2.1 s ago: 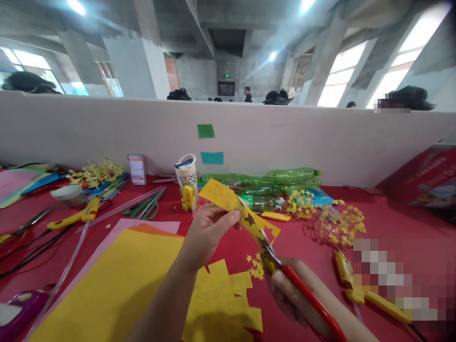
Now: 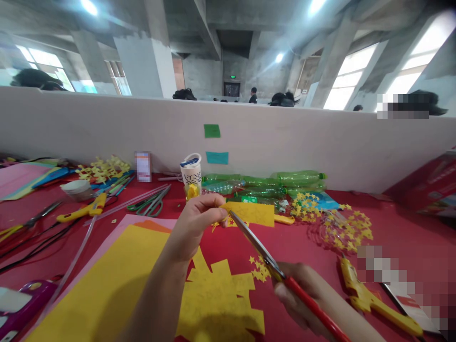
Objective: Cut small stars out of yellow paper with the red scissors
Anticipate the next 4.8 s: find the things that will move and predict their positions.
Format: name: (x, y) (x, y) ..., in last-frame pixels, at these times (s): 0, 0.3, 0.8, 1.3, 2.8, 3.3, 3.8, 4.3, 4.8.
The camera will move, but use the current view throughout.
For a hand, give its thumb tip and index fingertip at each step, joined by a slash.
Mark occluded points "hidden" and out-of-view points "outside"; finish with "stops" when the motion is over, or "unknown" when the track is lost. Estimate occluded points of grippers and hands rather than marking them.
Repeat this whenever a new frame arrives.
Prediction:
red-handled scissors: (273, 266) (272, 266) (273, 265) (276, 263) (280, 257) (285, 258) (277, 260) stops
yellow paper strip: (246, 214) (245, 215) (245, 214) (250, 199) (259, 198) (258, 195) (248, 205) (237, 205) (237, 201)
left hand: (225, 212)/(228, 218) (225, 212)/(229, 218) (225, 211)/(229, 218) (231, 207)/(234, 217) (234, 201)/(236, 203) (259, 227)/(256, 237) (234, 202)/(240, 214) (228, 200)/(232, 220) (235, 203)/(240, 220)
right hand: (266, 292)/(288, 304) (266, 292)/(290, 304) (267, 290)/(290, 302) (275, 283)/(290, 303) (276, 267)/(288, 292) (283, 268)/(287, 295) (270, 269)/(279, 291) (276, 278)/(288, 299) (268, 274)/(283, 296)

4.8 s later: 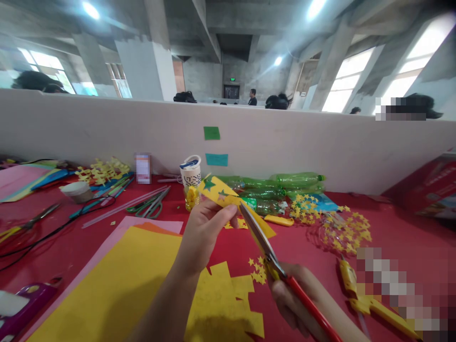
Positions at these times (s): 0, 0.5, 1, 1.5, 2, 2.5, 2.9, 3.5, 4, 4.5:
yellow paper strip: (236, 203) (232, 204) (234, 208) (233, 210) (234, 210) (242, 212) (247, 212) (247, 212) (236, 204) (237, 201)
left hand: (234, 205)/(239, 222) (230, 208)/(233, 214) (233, 212)/(235, 220) (231, 212)/(233, 221) (230, 211)/(232, 221) (237, 212)/(237, 229) (242, 213)/(241, 231) (241, 213)/(241, 232) (233, 208)/(235, 223) (233, 206)/(235, 218)
right hand: (267, 276)/(282, 298) (276, 289)/(286, 303) (270, 282)/(286, 304) (267, 276)/(285, 301) (266, 284)/(288, 304) (277, 285)/(283, 303) (277, 284)/(284, 303) (277, 274)/(289, 296) (275, 277)/(289, 303) (275, 276)/(287, 301)

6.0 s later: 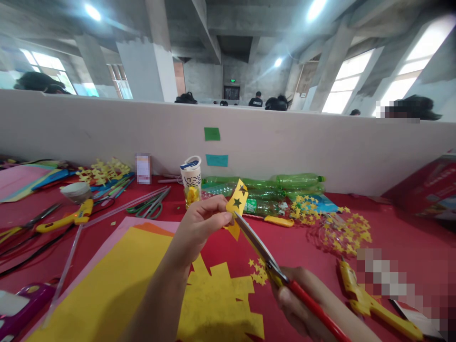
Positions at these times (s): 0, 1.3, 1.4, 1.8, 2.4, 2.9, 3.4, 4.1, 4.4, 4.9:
yellow paper strip: (236, 209) (234, 211) (234, 211) (233, 212) (241, 209) (243, 206) (244, 207) (249, 204) (251, 212) (249, 214)
left hand: (230, 214)/(229, 226) (228, 217)/(223, 229) (228, 217)/(221, 230) (226, 218)/(220, 229) (238, 213)/(237, 225) (242, 211)/(247, 222) (240, 211)/(242, 225) (233, 205)/(236, 213) (233, 208)/(233, 220) (234, 209)/(233, 220)
right hand: (276, 290)/(283, 307) (270, 298)/(293, 313) (269, 300)/(294, 313) (267, 300)/(291, 311) (277, 290)/(287, 307) (277, 277)/(283, 304) (274, 275)/(290, 314) (271, 279)/(280, 303) (279, 290)/(283, 313) (276, 280)/(289, 309)

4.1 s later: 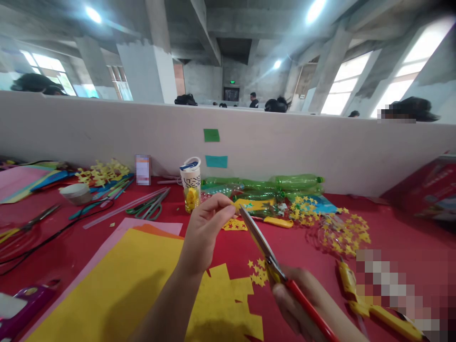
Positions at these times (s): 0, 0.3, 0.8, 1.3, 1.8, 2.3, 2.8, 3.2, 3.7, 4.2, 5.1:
red-handled scissors: (275, 267) (276, 268) (276, 268) (276, 268) (276, 268) (277, 268) (276, 269) (273, 269) (296, 239) (304, 235) (311, 237)
yellow paper strip: (249, 205) (250, 213) (249, 215) (247, 216) (248, 208) (250, 208) (248, 211) (243, 215) (239, 253) (244, 253) (282, 243)
left hand: (233, 206)/(236, 214) (233, 209)/(232, 221) (233, 210)/(232, 221) (232, 211)/(232, 222) (234, 212)/(234, 223) (237, 214)/(236, 227) (238, 213)/(239, 226) (238, 212)/(240, 226) (258, 227)/(255, 238) (264, 231)/(260, 244) (271, 224)/(270, 228)
right hand: (270, 280)/(279, 304) (279, 291)/(282, 314) (275, 281)/(289, 310) (271, 278)/(289, 304) (275, 289)/(285, 309) (278, 286)/(285, 310) (273, 281)/(286, 309) (270, 284)/(280, 309) (291, 251)/(290, 276) (292, 242)/(303, 271) (286, 247)/(293, 260)

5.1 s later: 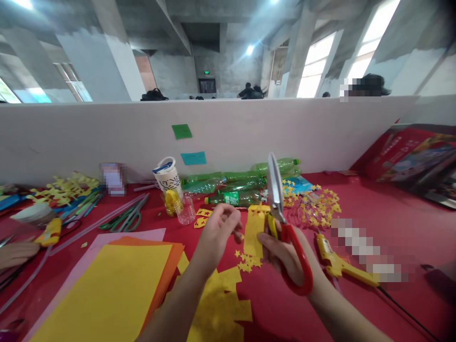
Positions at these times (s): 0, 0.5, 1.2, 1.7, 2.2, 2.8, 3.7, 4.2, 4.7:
red-handled scissors: (280, 220) (267, 231) (250, 251) (250, 252) (250, 250) (250, 251) (248, 253) stops
yellow paper strip: (255, 231) (222, 209) (204, 202) (203, 207) (204, 214) (204, 207) (198, 209) stops
left hand: (242, 214)/(243, 219) (220, 210)/(222, 213) (206, 204)/(203, 219) (202, 208)/(202, 218) (205, 215)/(206, 223) (203, 205)/(209, 216) (200, 212)/(200, 224) (197, 214)/(192, 229) (198, 214)/(194, 229)
right hand: (258, 234)/(266, 245) (258, 251)/(264, 260) (244, 274)/(260, 279) (245, 279)/(263, 282) (245, 267)/(261, 283) (246, 267)/(264, 284) (242, 273)/(264, 288) (238, 275)/(264, 290) (238, 276)/(264, 290)

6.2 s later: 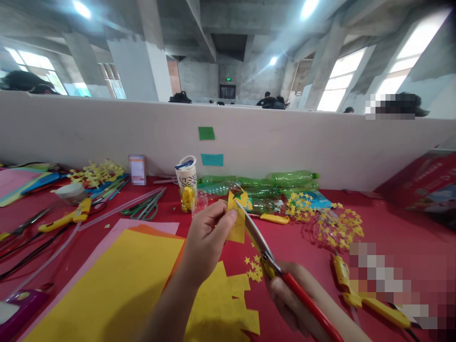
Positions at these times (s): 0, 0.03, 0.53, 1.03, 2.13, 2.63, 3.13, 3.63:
yellow paper strip: (237, 217) (237, 217) (237, 216) (230, 215) (224, 218) (228, 207) (218, 205) (219, 205)
left hand: (233, 210)/(226, 231) (234, 210)/(226, 231) (234, 210)/(228, 230) (229, 207)/(231, 219) (225, 213)/(228, 226) (246, 222)/(243, 232) (226, 209)/(228, 226) (227, 211)/(228, 226)
right hand: (270, 271)/(280, 299) (271, 271)/(280, 298) (266, 271)/(279, 300) (260, 279)/(282, 299) (266, 290)/(290, 307) (274, 272)/(282, 298) (272, 288)/(278, 306) (267, 280)/(280, 305)

